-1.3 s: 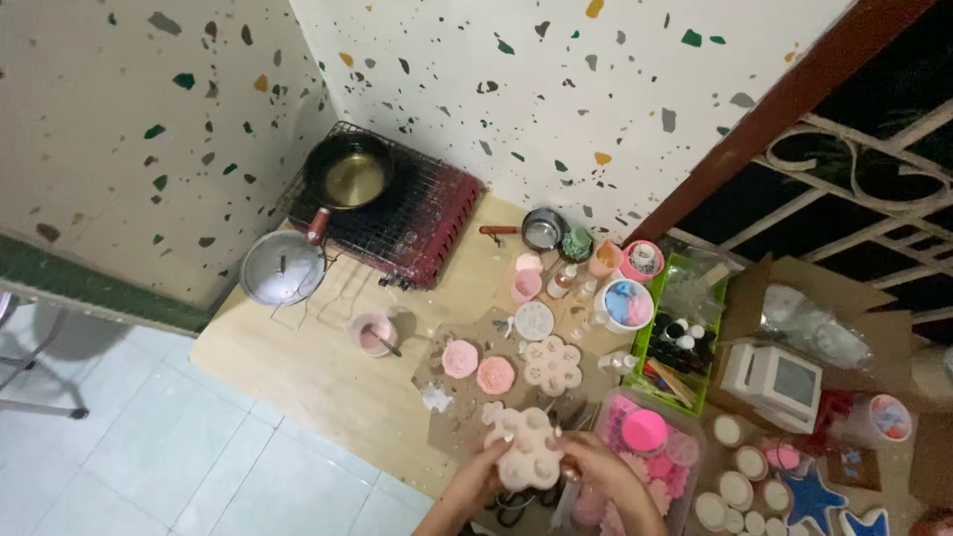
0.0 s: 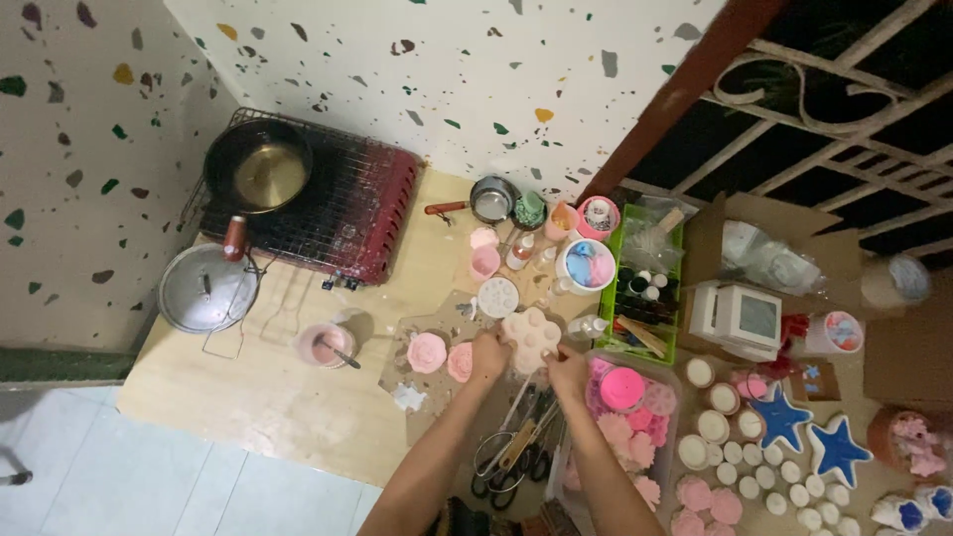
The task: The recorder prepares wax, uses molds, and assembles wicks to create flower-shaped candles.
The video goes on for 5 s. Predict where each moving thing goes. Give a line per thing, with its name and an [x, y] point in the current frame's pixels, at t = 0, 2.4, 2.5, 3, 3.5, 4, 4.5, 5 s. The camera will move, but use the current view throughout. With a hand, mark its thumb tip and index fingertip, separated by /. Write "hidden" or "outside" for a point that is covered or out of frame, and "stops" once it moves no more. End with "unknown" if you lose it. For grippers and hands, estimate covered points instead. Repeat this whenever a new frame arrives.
pale pink flower-shaped silicone mold: [530, 339] [418, 284] stops
black saucepan with wooden handle: [261, 170] [261, 170] [261, 170] [261, 170] [247, 177] [266, 184] [344, 242] [358, 294]
metal spoon: [341, 354] [341, 354] [341, 354] [341, 354] [341, 354] [341, 354] [286, 352] [257, 352]
right hand: [544, 352]/[551, 346] [445, 307]/[451, 306] [432, 316]/[438, 311] [329, 286]/[331, 293] [224, 244]/[234, 249] [271, 264]/[283, 271] [362, 334]/[371, 337] [371, 377]/[379, 384]

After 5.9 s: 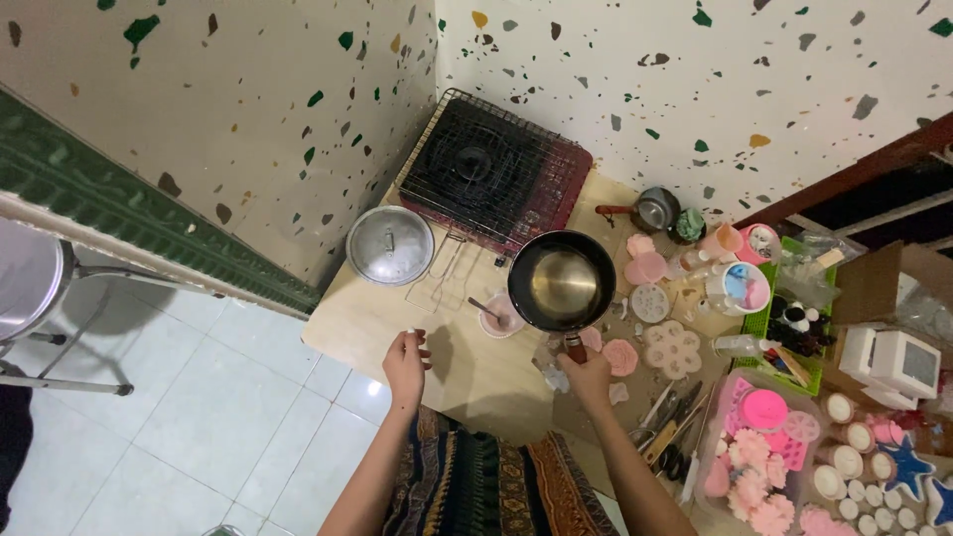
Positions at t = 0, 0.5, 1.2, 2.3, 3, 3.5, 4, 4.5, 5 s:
black saucepan with wooden handle: [561, 281] [563, 281] [559, 285] [494, 153] [499, 133] stops
translucent plastic measuring cup: [500, 314] [500, 314] [500, 314] [500, 314] [498, 321] [555, 265] [638, 214] [652, 235] [655, 274]
metal spoon: [485, 310] [485, 310] [485, 310] [485, 310] [535, 283] [581, 258] [711, 190] [766, 216] [768, 217]
left hand: [410, 330]/[425, 334] [409, 330]/[425, 335] [410, 328]/[426, 334] [490, 368]/[471, 310] [496, 327]/[492, 306] [568, 302]/[562, 259] [632, 269]/[634, 185] [637, 279]/[637, 198] [632, 316]/[639, 233]
right hand: [562, 356]/[567, 361] [565, 355]/[571, 360] [563, 359]/[567, 362] [492, 228]/[501, 234] [463, 337]/[462, 314] [587, 266]/[581, 260] [737, 177]/[729, 176] [815, 175]/[819, 181] [824, 158]/[826, 170]

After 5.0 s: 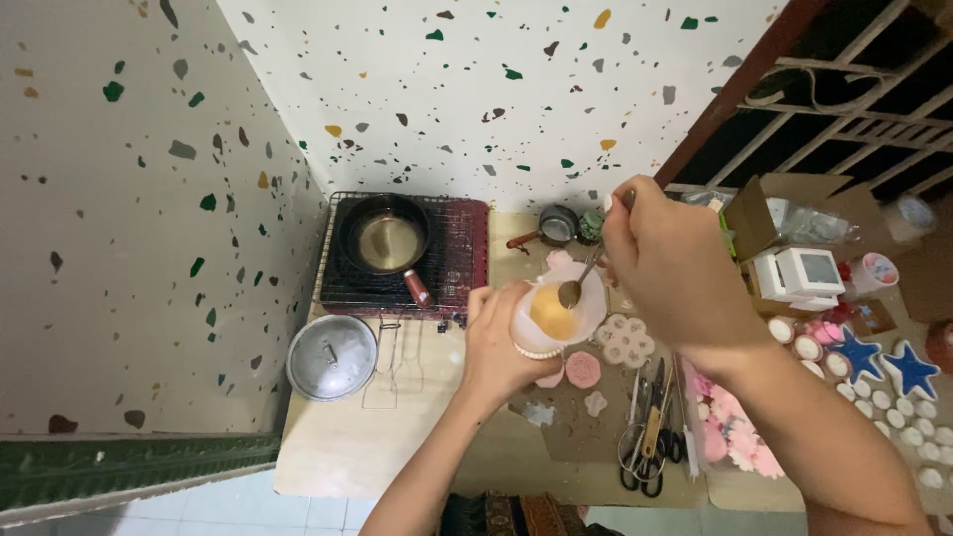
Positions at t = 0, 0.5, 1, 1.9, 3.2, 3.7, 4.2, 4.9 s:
translucent plastic measuring cup: [561, 310] [572, 341] [574, 363] [497, 372] [482, 390] stops
metal spoon: [587, 270] [592, 290] [582, 317] [502, 372] [500, 386] [489, 388] [484, 390] [494, 391]
left hand: [556, 357]/[528, 287] [561, 394]/[561, 308] [549, 423]/[582, 336] [511, 398]/[492, 351] [474, 421]/[462, 363] [470, 419]/[465, 369] outside [482, 424]/[467, 373]
right hand: [608, 206]/[617, 212] [608, 245]/[616, 242] [596, 295]/[593, 278] [518, 374]/[516, 361] [518, 370]/[520, 373] [494, 389]/[488, 383] [488, 392]/[485, 385] [504, 392]/[507, 390]

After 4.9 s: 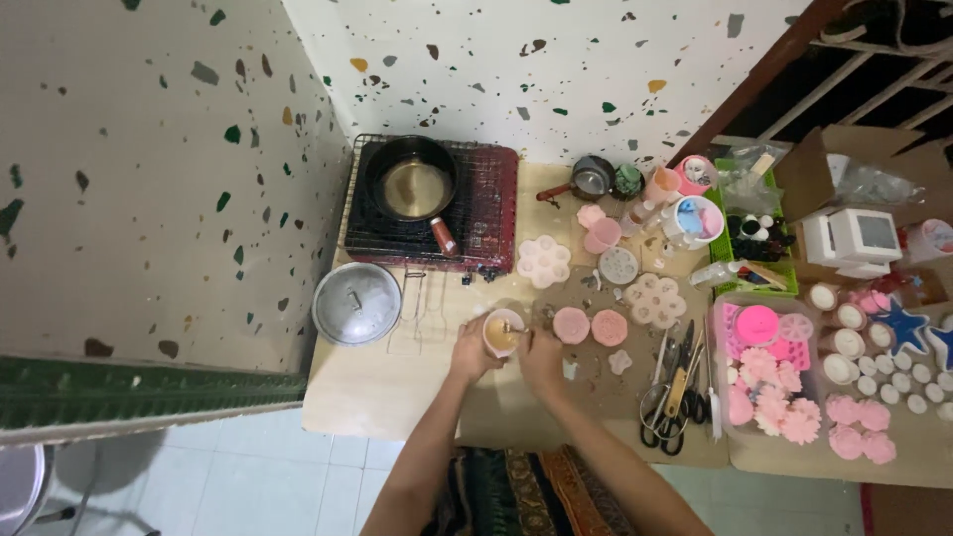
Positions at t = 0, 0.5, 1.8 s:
right hand: [525, 332]/[528, 331] [532, 339]/[525, 336] [545, 339]/[541, 334]

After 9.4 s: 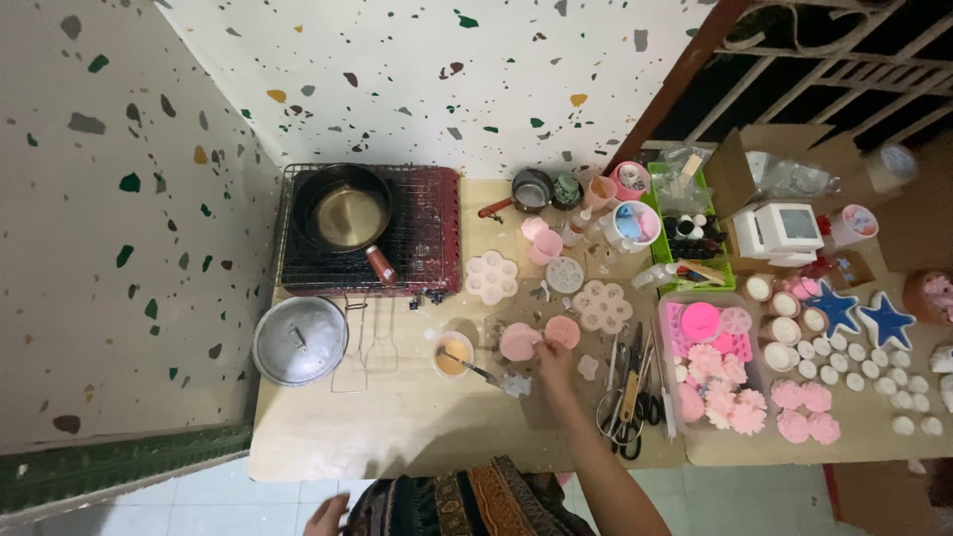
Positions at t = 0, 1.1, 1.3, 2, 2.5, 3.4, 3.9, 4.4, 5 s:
metal spoon: [474, 368] [474, 368] [474, 368] [449, 353] [446, 357] [452, 355] hidden hidden hidden
left hand: [347, 479]/[353, 480] [377, 489]/[387, 494] [395, 478]/[398, 470] [452, 383]/[441, 344] [435, 389]/[416, 346] [442, 505]/[421, 489] unknown
right hand: [536, 341]/[535, 344] [560, 345]/[553, 355] [535, 360]/[538, 360] [455, 358]/[450, 349] [458, 354]/[454, 344] [453, 349]/[452, 345] [446, 353]/[446, 347] stops

